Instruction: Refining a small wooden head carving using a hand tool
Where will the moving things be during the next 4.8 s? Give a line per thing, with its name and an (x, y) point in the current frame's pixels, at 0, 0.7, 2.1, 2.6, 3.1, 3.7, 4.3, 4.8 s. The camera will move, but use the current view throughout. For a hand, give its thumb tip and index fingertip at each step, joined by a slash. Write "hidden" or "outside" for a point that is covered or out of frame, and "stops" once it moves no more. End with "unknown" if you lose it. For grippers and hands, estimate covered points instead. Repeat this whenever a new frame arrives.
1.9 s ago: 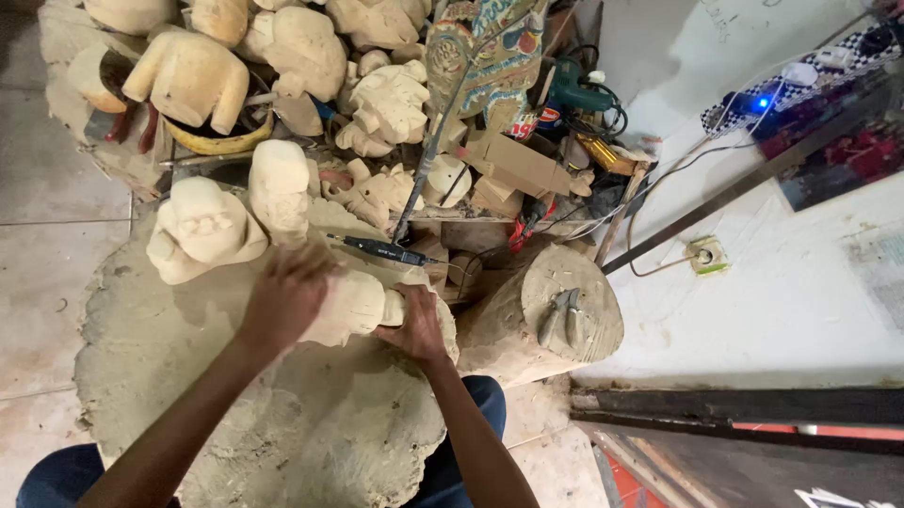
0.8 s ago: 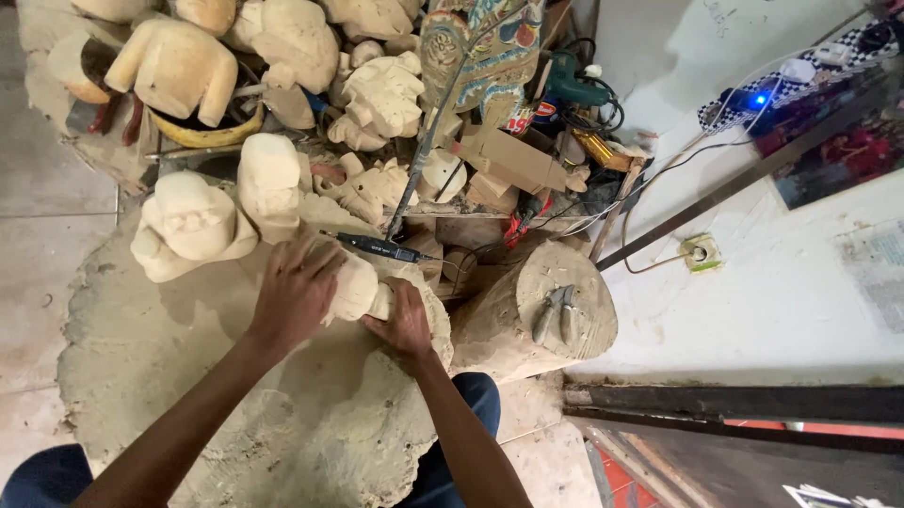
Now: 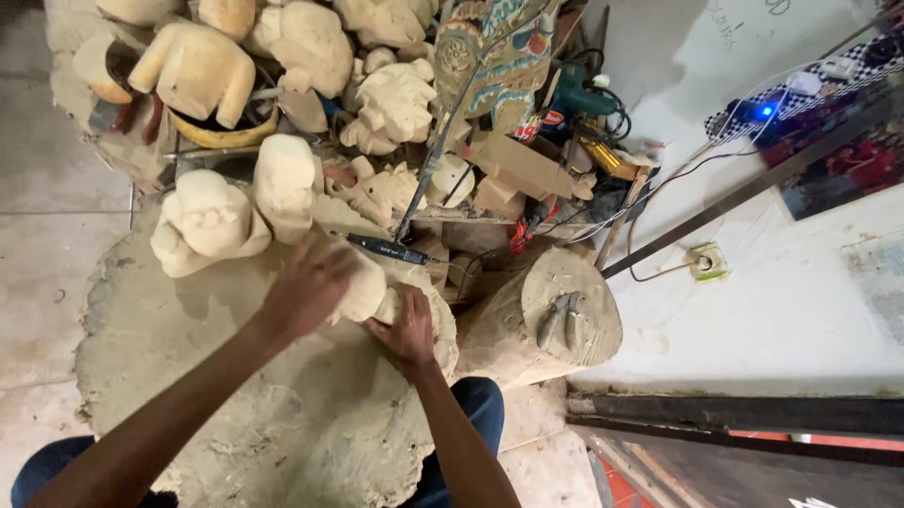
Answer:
pale wooden figure carving: (356, 286) (354, 283) (354, 279) (350, 278) (353, 276) (343, 283) (355, 307) (345, 324)
small dark piece of sandpaper: hidden hidden hidden (358, 285) (360, 298) (389, 292) (407, 311) (370, 295)
left hand: (352, 276)/(357, 272) (330, 294)/(348, 265) (352, 294)/(361, 278) (349, 309)/(361, 291) (363, 303)/(355, 294) (341, 325)/(302, 260) (340, 326)/(347, 248) (353, 335)/(354, 270)
right hand: (368, 317)/(391, 286) (366, 317)/(391, 287) (364, 319)/(390, 287) (360, 322)/(392, 286) (366, 311)/(376, 296) (392, 312)/(396, 312) (414, 320)/(413, 309) (375, 307)/(367, 284)

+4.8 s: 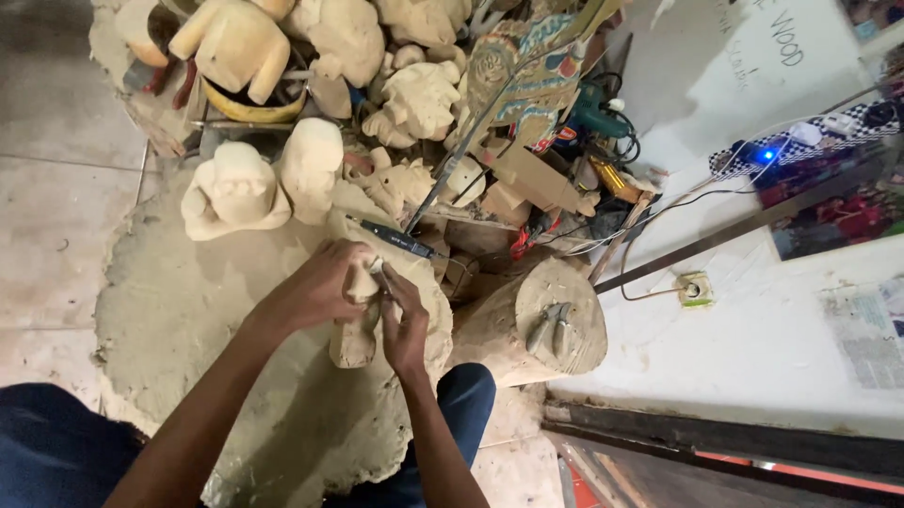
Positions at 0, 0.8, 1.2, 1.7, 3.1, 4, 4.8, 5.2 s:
left hand: (361, 315)/(369, 254) (378, 309)/(371, 248) (380, 300)/(363, 244) (378, 301)/(362, 243) (370, 305)/(347, 245) (372, 304)/(375, 242) (365, 308)/(362, 244) (361, 291)/(351, 238)
right hand: (386, 291)/(381, 269) (386, 282)/(383, 278) (392, 276)/(388, 272) (393, 270)/(388, 263) (393, 295)/(390, 289) (385, 287)/(382, 287) (379, 286)/(377, 283) (380, 282)/(375, 279)

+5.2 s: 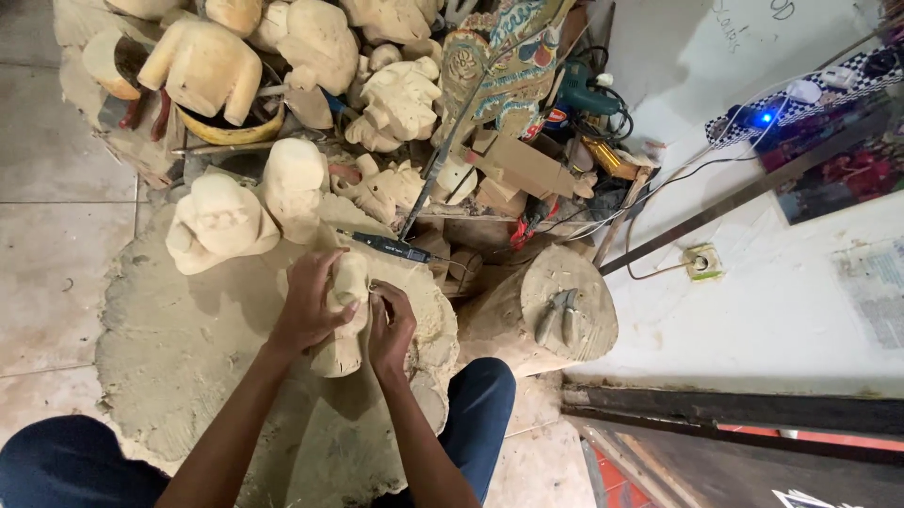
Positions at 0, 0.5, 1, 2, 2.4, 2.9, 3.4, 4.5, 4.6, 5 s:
small dark piece of sandpaper: (374, 291) (377, 286) (381, 272) (379, 285) (375, 277) (378, 276) (379, 275) (379, 275) (382, 275) (374, 272)
right hand: (376, 294)/(371, 291) (380, 287)/(376, 282) (383, 268)/(377, 263) (380, 285)/(375, 283) (381, 282)/(373, 272) (384, 277)/(375, 273) (385, 278)/(379, 271) (383, 276)/(377, 271) (385, 277)/(380, 270) (378, 272)/(370, 267)

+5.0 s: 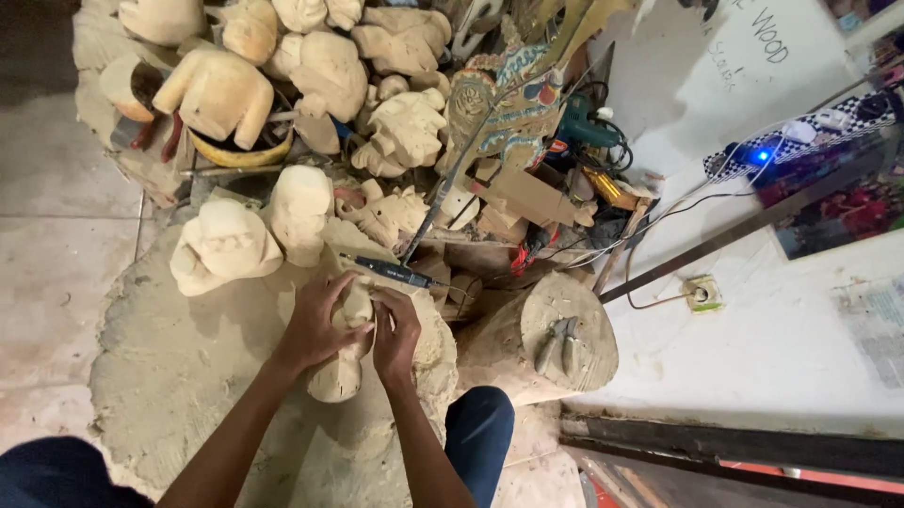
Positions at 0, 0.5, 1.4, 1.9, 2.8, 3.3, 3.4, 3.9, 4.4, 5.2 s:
small dark piece of sandpaper: (376, 298) (374, 312) (385, 310) (381, 313) (374, 319) stops
right hand: (380, 298)/(372, 293) (380, 310)/(372, 306) (387, 309)/(382, 306) (388, 318)/(380, 315) (379, 319)/(373, 315) (382, 324)/(378, 320) (376, 326)/(369, 321) (380, 322)/(378, 317) stops

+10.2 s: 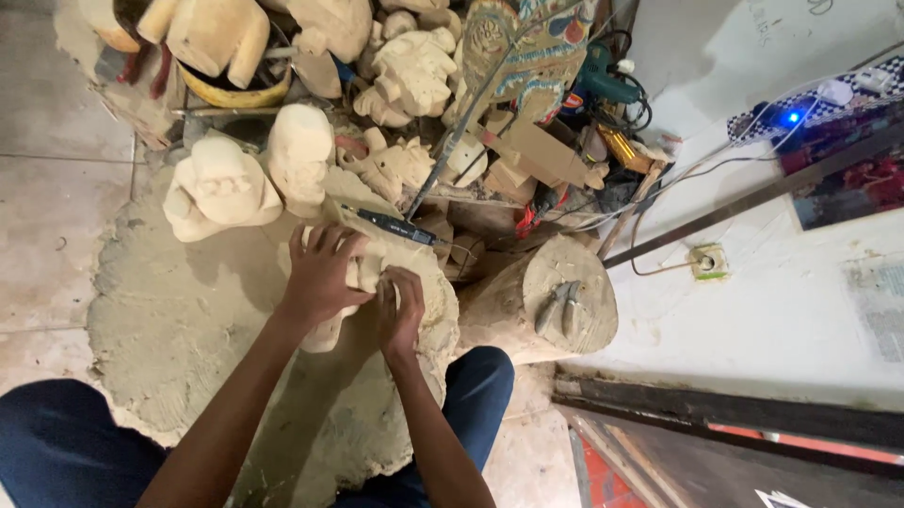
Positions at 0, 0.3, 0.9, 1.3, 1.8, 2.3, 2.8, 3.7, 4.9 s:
small dark piece of sandpaper: (384, 282) (382, 281) (385, 277) (380, 271) (373, 271) (372, 270) (380, 263) (383, 271) (399, 266)
left hand: (368, 293)/(364, 239) (365, 291)/(363, 238) (369, 290)/(361, 236) (361, 290)/(355, 234) (359, 292)/(350, 232) (359, 294)/(352, 229) (366, 292)/(352, 231) (366, 300)/(337, 217) (360, 295)/(357, 221)
right hand: (386, 277)/(382, 275) (384, 278)/(380, 276) (387, 268)/(383, 267) (384, 271)/(378, 267) (380, 269)/(373, 268) (380, 270)/(373, 267) (393, 258)/(385, 254) (384, 268)/(380, 263) (397, 259)/(393, 258)

